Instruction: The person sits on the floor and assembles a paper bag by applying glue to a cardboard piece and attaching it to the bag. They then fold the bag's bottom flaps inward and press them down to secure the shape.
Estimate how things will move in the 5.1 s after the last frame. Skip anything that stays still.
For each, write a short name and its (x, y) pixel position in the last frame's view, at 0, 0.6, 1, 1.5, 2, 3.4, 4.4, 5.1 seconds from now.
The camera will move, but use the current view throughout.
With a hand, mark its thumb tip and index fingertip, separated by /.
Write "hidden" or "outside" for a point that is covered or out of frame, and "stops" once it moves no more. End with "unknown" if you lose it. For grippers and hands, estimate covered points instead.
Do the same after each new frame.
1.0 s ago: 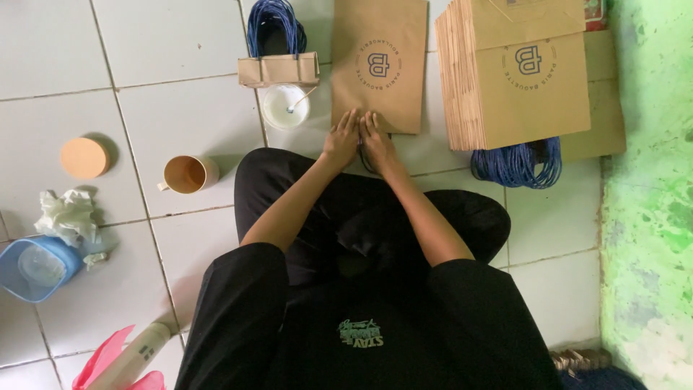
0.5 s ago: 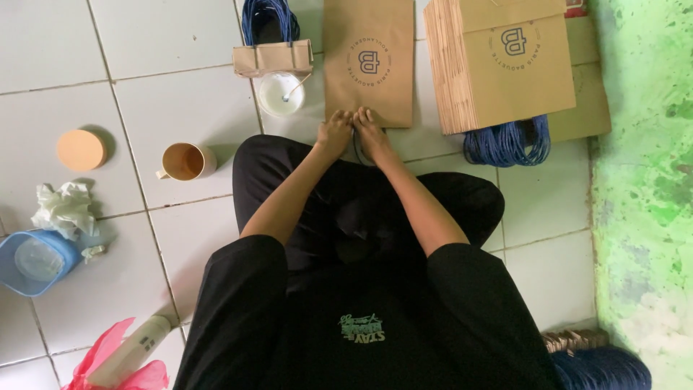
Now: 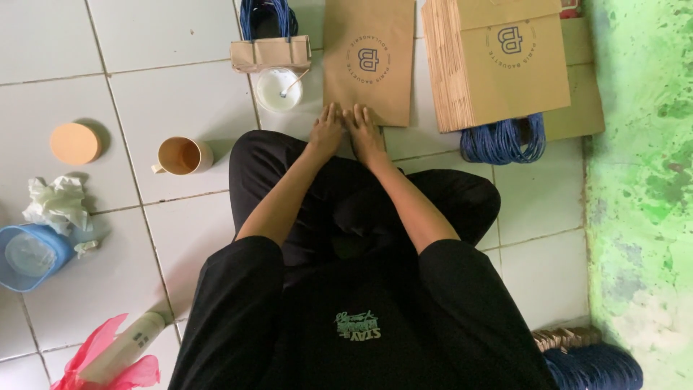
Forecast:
left hand: (344, 130)/(339, 110) (339, 127)/(344, 114) (340, 127)/(344, 114) (346, 132)/(345, 118) (348, 111)/(351, 105) (353, 119)/(350, 112) stops
right hand: (355, 135)/(343, 110) (354, 137)/(344, 109) (355, 135)/(345, 111) (366, 118)/(357, 108) (358, 112)/(360, 109) (372, 112)/(380, 106) (386, 111)/(388, 99) (386, 108)/(391, 99)

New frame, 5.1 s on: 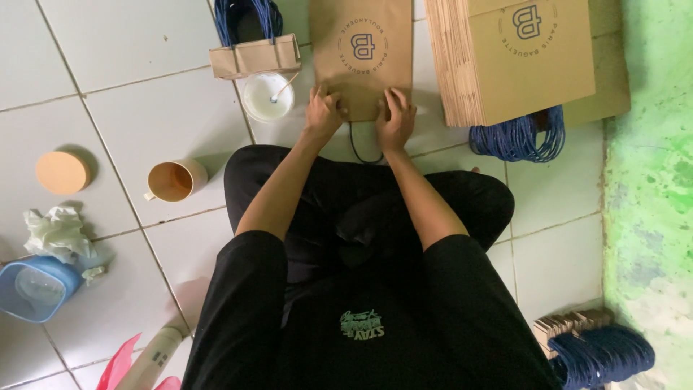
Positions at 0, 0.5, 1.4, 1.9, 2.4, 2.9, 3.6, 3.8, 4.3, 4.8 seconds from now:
left hand: (348, 113)/(340, 105) (346, 110)/(339, 99) (365, 130)/(372, 113) (367, 129)/(378, 108) (365, 137)/(381, 110) (334, 114)/(331, 96) (344, 105)/(337, 94) (338, 109)/(332, 97) (341, 124)/(333, 104) (354, 126)/(347, 109)
right hand: (380, 101)/(385, 90) (351, 108)/(379, 94) (375, 97)/(385, 101) (381, 106)/(377, 101) (383, 98)/(382, 95) (342, 110)/(356, 94) (331, 104)/(356, 98) (340, 97)/(354, 100) (382, 112)/(413, 88) (387, 126)/(412, 103)

